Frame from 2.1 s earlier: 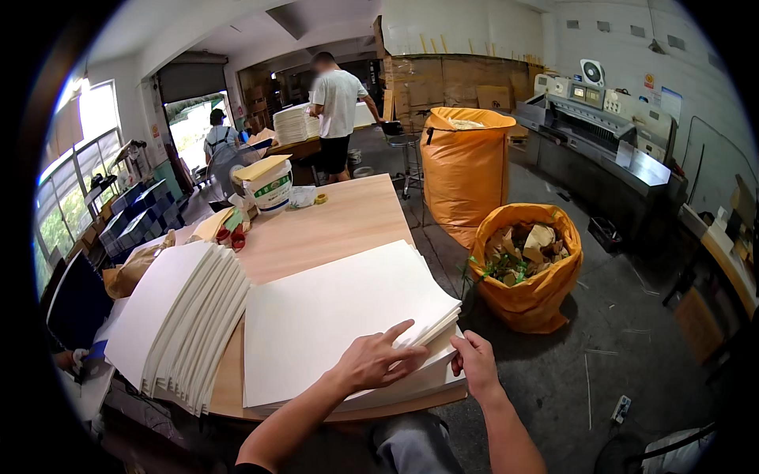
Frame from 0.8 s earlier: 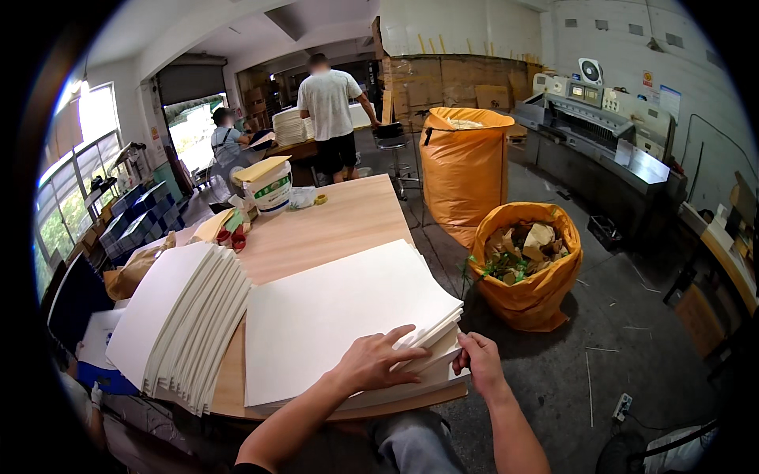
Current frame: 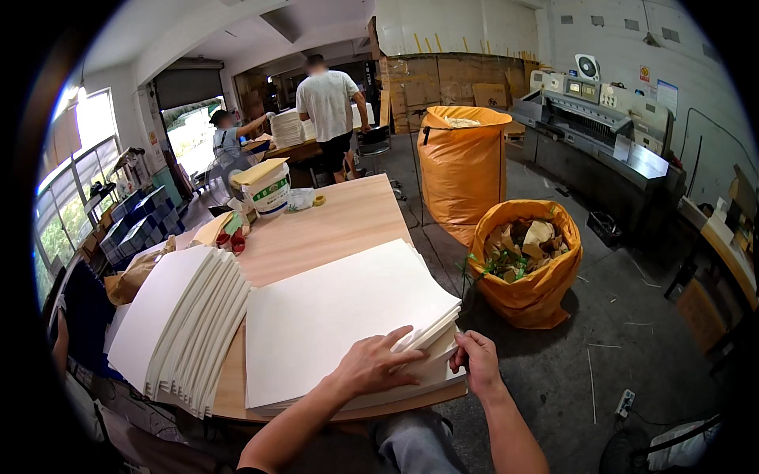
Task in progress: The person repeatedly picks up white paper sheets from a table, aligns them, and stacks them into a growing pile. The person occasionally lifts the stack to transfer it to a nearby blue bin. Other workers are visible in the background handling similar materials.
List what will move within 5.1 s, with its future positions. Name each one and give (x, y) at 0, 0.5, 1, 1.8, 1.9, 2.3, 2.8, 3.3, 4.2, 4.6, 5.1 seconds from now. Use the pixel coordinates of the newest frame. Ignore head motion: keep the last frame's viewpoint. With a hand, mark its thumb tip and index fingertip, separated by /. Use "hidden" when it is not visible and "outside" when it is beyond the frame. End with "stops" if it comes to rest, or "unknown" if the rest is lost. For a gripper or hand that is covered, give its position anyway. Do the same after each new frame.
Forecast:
bundle of white paper sheets: (339, 318) (339, 318) (340, 317) (346, 321) (346, 321) (361, 329) (370, 318) (341, 312) (341, 303) (219, 290) (168, 319)
left hand: (417, 379)/(424, 355) (407, 365)/(425, 352) (416, 380)/(424, 357) (355, 390)/(363, 361) (307, 396)/(305, 372) (322, 428)/(312, 417) (298, 420)/(295, 412) (323, 390)/(342, 382) (314, 418)/(299, 385) (200, 403)/(192, 385) (140, 370)/(147, 366)
right hand: (459, 333)/(463, 353) (458, 338)/(462, 356) (468, 346)/(471, 361) (412, 402)/(429, 382) (411, 403)/(432, 381) (432, 398)/(443, 363) (450, 376)/(449, 344) (454, 361)/(458, 335) (424, 359)/(424, 344) (263, 316)/(259, 296) (177, 305)/(180, 306)

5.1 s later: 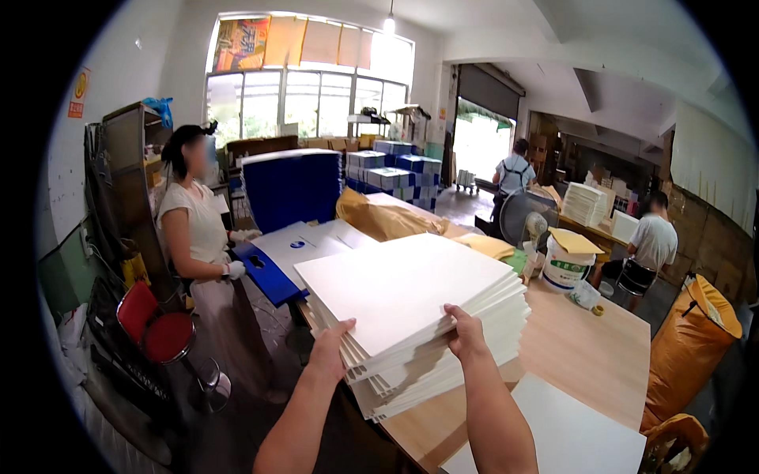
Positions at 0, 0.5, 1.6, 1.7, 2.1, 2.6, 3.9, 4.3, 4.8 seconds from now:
bundle of white paper sheets: (406, 288) (414, 278) (412, 273) (412, 273) (412, 273) (412, 273) (412, 273) (412, 273) hidden
stack of white paper sheets: (563, 441) (563, 441) (558, 461) (556, 460) (563, 458) (566, 460) (587, 468) outside outside
left hand: (350, 317)/(356, 315) (363, 307)/(370, 304) (453, 442)/(452, 428) (452, 442)/(451, 429) (447, 456)/(446, 425) (435, 463)/(440, 436) (447, 438)/(458, 428) outside outside
right hand: (447, 301)/(446, 302) outside outside outside outside outside outside outside outside

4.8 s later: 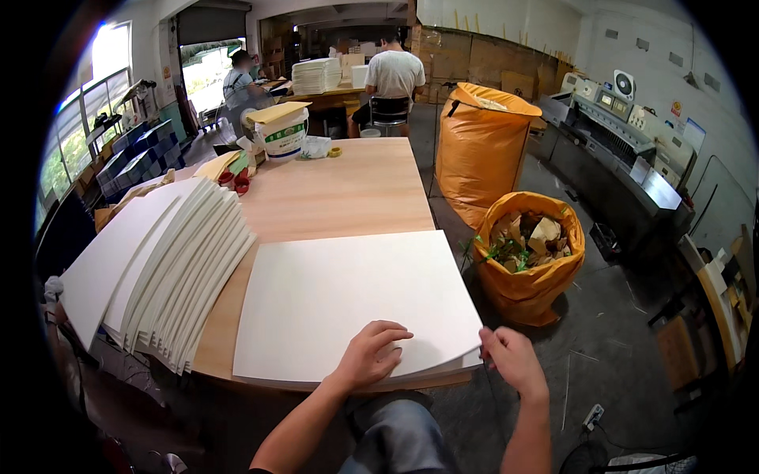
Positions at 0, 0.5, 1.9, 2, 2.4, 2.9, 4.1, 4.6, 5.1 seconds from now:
left hand: (400, 350)/(411, 335) (412, 366)/(415, 339) (411, 358)/(418, 340) (414, 363)/(418, 337) (407, 350)/(416, 332) (416, 362)/(418, 336) (422, 352)/(440, 321) (412, 348)/(432, 336) (421, 366)/(428, 338)
right hand: (477, 338)/(490, 355) (467, 312)/(469, 331) (466, 307)/(469, 328) (467, 307)/(468, 327) (464, 309)/(465, 331) (474, 340)/(477, 353) (484, 358)/(492, 360) (464, 321)/(472, 339) (471, 315)/(469, 332)

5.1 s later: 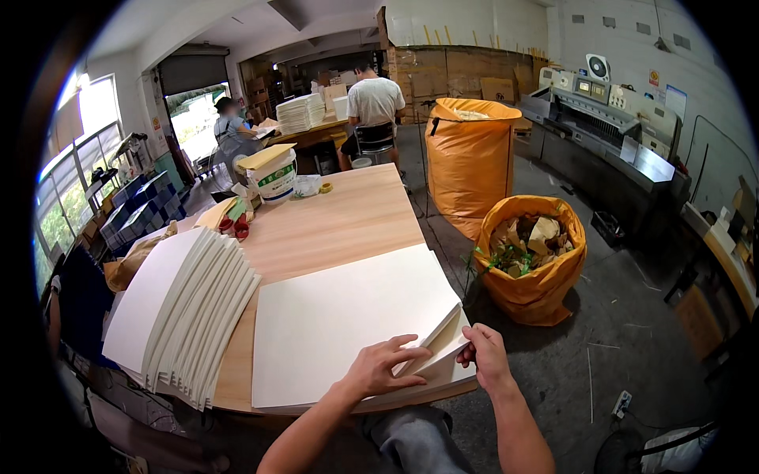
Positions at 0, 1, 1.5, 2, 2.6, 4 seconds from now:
left hand: (425, 382)/(428, 354) (421, 378)/(426, 353) (420, 376)/(427, 355) (414, 364)/(428, 348) (420, 379)/(428, 354) (421, 360)/(450, 347)
right hand: (466, 327)/(466, 343) (465, 330)/(469, 348) (465, 327)/(467, 344) (462, 329)/(466, 347) (451, 367)/(459, 362) (473, 331)/(483, 346)

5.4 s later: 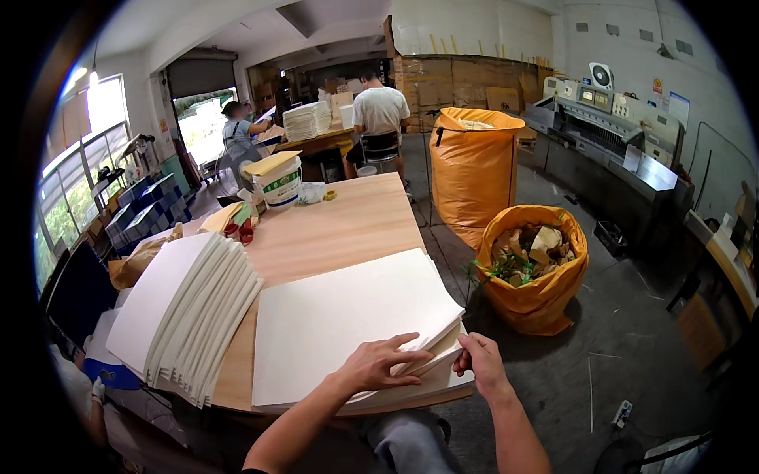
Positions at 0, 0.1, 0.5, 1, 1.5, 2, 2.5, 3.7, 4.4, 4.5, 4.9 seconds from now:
bundle of white paper sheets: (349, 320) (347, 321) (350, 322) (351, 322) (350, 321) (350, 321) (348, 321) (340, 328) (362, 338) (371, 336) (366, 350)
left hand: (420, 382)/(432, 356) (417, 379)/(432, 355) (408, 371)/(423, 359) (414, 373)/(424, 355) (417, 382)/(422, 359) (408, 366)/(427, 353) (417, 382)/(427, 359) (344, 386)/(344, 359) (351, 442)/(332, 426) (350, 446)/(330, 428) (294, 420)/(319, 420)
right hand: (462, 335)/(464, 354) (463, 334)/(463, 355) (454, 335)/(457, 356) (460, 337)/(460, 357) (461, 336)/(462, 353) (458, 340)/(459, 356) (466, 360)/(471, 367) (435, 391)/(446, 368) (425, 402)/(430, 377) (426, 402)/(431, 373) (434, 408)/(440, 378)

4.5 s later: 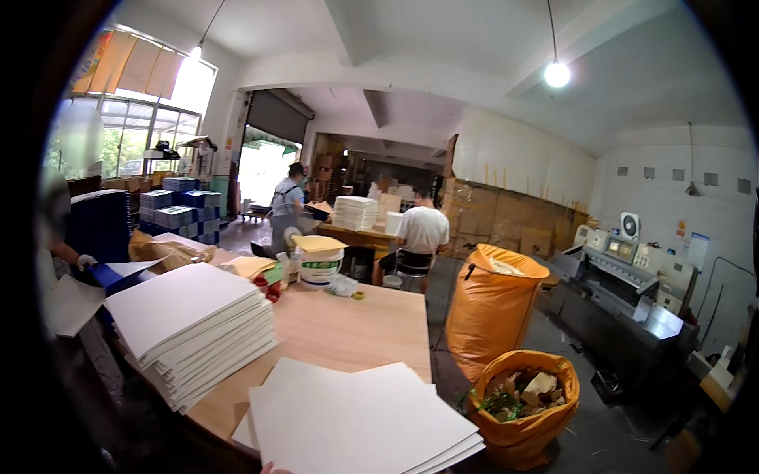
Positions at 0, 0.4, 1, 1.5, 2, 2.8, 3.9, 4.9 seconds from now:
bundle of white paper sheets: (362, 424) (345, 432) (331, 424) (319, 418) (258, 384) (150, 301) (162, 301) (162, 301)
left hand: outside (259, 465)/outside (301, 460)/(312, 461) (307, 456)/(314, 452) (261, 459)/(262, 441) (137, 333)/(146, 335) (197, 429)/(196, 424) (261, 459)/(242, 426)
right hand: outside/(402, 471) outside outside/(431, 459) outside/(424, 448) (385, 448)/(381, 439) (204, 318)/(204, 321) (457, 471)/(452, 469) outside/(456, 471)

